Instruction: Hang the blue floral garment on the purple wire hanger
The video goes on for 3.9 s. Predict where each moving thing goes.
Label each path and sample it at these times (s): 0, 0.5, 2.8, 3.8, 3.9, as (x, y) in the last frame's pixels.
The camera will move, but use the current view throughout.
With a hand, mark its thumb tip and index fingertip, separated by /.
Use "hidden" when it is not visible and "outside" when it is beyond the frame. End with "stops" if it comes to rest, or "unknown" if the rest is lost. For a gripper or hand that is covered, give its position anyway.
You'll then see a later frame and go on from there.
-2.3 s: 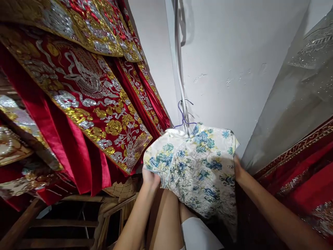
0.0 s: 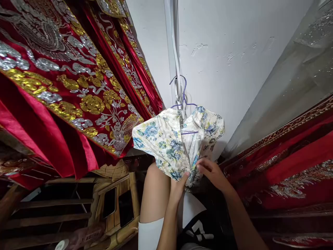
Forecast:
blue floral garment: (177, 142) (173, 141) (191, 168) (184, 160) (184, 158)
left hand: (189, 172)/(182, 161) (177, 172)/(168, 167) (181, 152)/(184, 155) (169, 170)/(169, 170) (162, 168)/(163, 166)
right hand: (197, 167)/(197, 170) (192, 168)/(195, 178) (199, 161)/(204, 171) (187, 131)/(188, 129) (191, 132)/(192, 131)

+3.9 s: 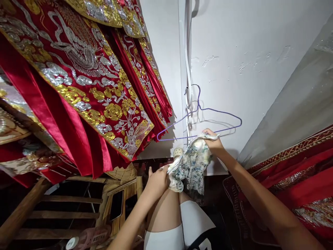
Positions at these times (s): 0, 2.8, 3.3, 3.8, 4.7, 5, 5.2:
blue floral garment: (191, 165) (181, 186) (177, 154) (184, 154) (194, 147) (191, 148) (192, 152)
purple wire hanger: (199, 119) hidden hidden (193, 115) stops
right hand: (199, 139)/(201, 138) outside/(175, 202) (196, 194)/(190, 183) (198, 176)/(197, 185) (192, 166)/(193, 175) (192, 124)/(192, 132) (191, 132)/(191, 140)

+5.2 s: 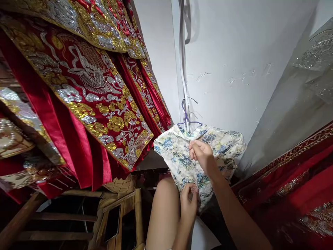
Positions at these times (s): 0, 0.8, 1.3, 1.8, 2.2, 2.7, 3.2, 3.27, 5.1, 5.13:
blue floral garment: (191, 161) (183, 154) (190, 165) (205, 173) (208, 197) (187, 170) (189, 168) (190, 168) (193, 164) (188, 170)
purple wire hanger: (188, 123) (188, 123) (188, 123) (188, 123) (188, 123) (188, 123) (188, 123) (188, 123) (156, 138) (156, 141)
left hand: (196, 186)/(197, 189) (137, 138)/(141, 140) (162, 174)/(166, 176) (203, 188)/(205, 186) (199, 185)/(192, 194) (158, 172)/(159, 174) (159, 155)/(163, 151) (159, 152)/(163, 147) (158, 135)/(158, 142) (158, 136)/(158, 144)
right hand: (190, 141)/(189, 149) (193, 163)/(197, 175) (187, 190)/(191, 198) (203, 176)/(191, 183) (206, 184)/(210, 186) (197, 142)/(193, 140) (212, 151)/(211, 152) (211, 152)/(210, 153) (240, 161)/(201, 157) (230, 180)/(195, 175)

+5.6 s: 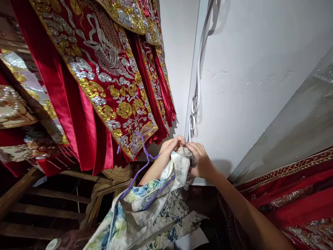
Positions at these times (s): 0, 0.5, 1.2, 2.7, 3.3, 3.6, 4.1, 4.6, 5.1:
blue floral garment: (151, 208) (193, 151) (184, 158) (189, 154) (195, 157) (185, 152) (195, 167) (205, 195) (202, 189)
purple wire hanger: (151, 174) (211, 123) (211, 130) stops
left hand: (177, 136)/(176, 152) (157, 148)/(169, 148) (180, 180)/(172, 168) (186, 180)/(188, 185) (196, 131)/(197, 133) (143, 132)/(146, 133) (164, 169)/(165, 170) (217, 196)/(222, 199) (188, 207)/(181, 202)
right hand: (186, 165)/(183, 144) (228, 145)/(237, 132) (197, 170)/(196, 168) (201, 127)/(197, 134) (197, 135)/(195, 143) (202, 162)/(202, 172) (211, 183)/(215, 194) (208, 171)/(201, 185) (201, 162)/(199, 166)

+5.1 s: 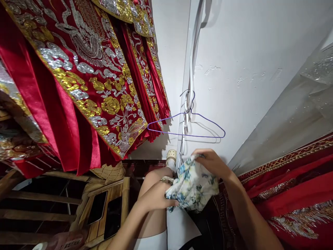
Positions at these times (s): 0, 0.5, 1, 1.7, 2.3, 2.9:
blue floral garment: (194, 185) (180, 167) (187, 160) (180, 162) (184, 165) (181, 165)
purple wire hanger: (187, 124) (187, 124) (187, 124) (187, 124) (187, 124) (200, 129)
left hand: (179, 203)/(173, 198) (153, 164)/(146, 163) (157, 137)/(158, 130) (144, 140)/(144, 134) (146, 149)/(152, 135) (168, 123)/(173, 118)
right hand: (193, 158)/(191, 162) (203, 144)/(203, 148) (211, 144)/(215, 149) (206, 143)/(211, 148) (206, 145)/(211, 149) (201, 149)/(207, 153)

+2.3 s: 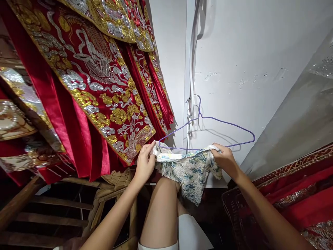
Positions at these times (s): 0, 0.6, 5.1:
blue floral garment: (190, 170) (186, 170) (179, 158)
purple wire hanger: (203, 133) (203, 133) (190, 125)
left hand: (152, 154)/(157, 141) (172, 128)/(177, 124) unknown
right hand: (212, 150)/(217, 154) (207, 153)/(213, 158) (189, 182)/(189, 189)

